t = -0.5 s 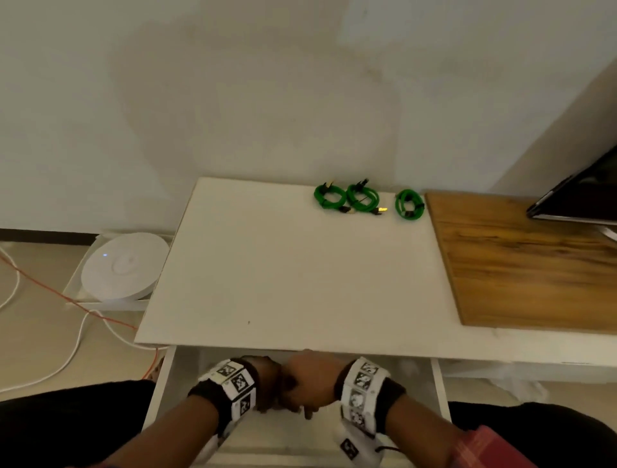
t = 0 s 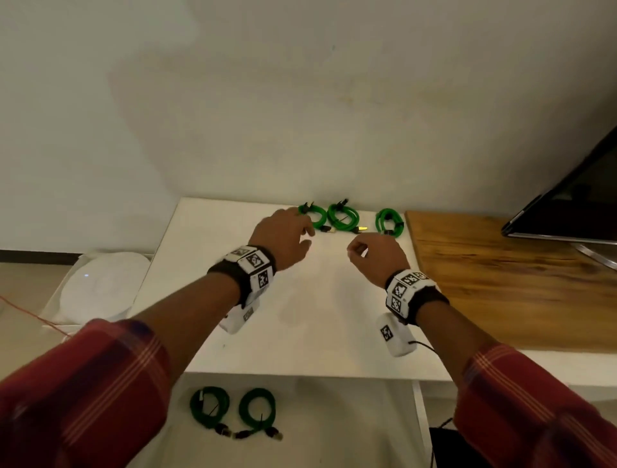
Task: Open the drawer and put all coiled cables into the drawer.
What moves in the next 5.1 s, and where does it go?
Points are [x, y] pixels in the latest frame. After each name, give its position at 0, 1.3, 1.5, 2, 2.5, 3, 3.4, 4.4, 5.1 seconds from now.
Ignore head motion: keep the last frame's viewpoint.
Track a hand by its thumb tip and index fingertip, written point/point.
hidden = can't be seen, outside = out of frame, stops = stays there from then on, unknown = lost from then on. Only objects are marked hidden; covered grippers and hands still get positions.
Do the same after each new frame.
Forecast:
green coiled cable: [313, 216] [312, 321] [305, 402] [301, 399] [295, 401] [284, 418] stops
green coiled cable: [344, 216] [353, 342] [347, 430] [320, 406] [318, 413] [320, 429] stops
green coiled cable: [389, 223] [389, 223] [389, 223] [389, 223] [389, 223] [389, 223] [388, 223] [354, 467] [336, 420]
left hand: [310, 241]/[311, 232] [317, 343]/[319, 337] [295, 432]/[292, 429] [285, 421]/[297, 401] [299, 427]/[293, 413] [294, 322]/[289, 319] [257, 302]/[251, 293] [253, 336]/[244, 318] [238, 355]/[229, 346]
right hand: [351, 252]/[349, 253] [355, 370]/[354, 355] [360, 450]/[355, 433] [326, 412]/[328, 412] [329, 425]/[330, 428] [367, 334]/[375, 337] [396, 243]/[396, 214] [368, 455]/[360, 430] [351, 416]/[355, 414]

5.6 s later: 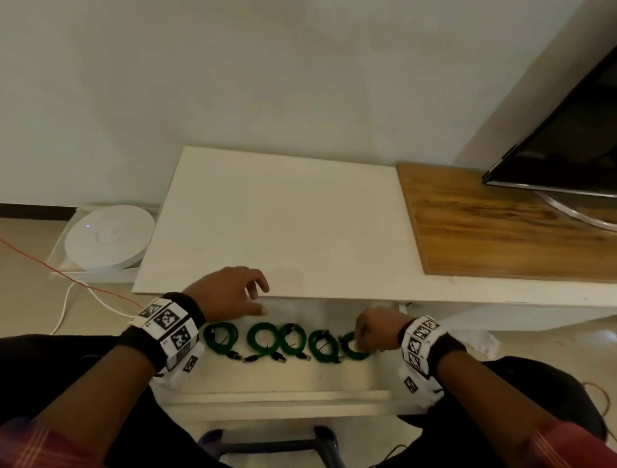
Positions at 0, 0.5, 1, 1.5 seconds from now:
white drawer: [284, 357] [284, 357] [285, 350] [280, 324]
left hand: [270, 313]/[267, 295] [207, 437]/[212, 389] [217, 404]/[228, 299] [232, 335]/[192, 263]
right hand: [357, 345]/[361, 343] [373, 420]/[370, 394] [363, 396]/[346, 316] [353, 334]/[373, 271]

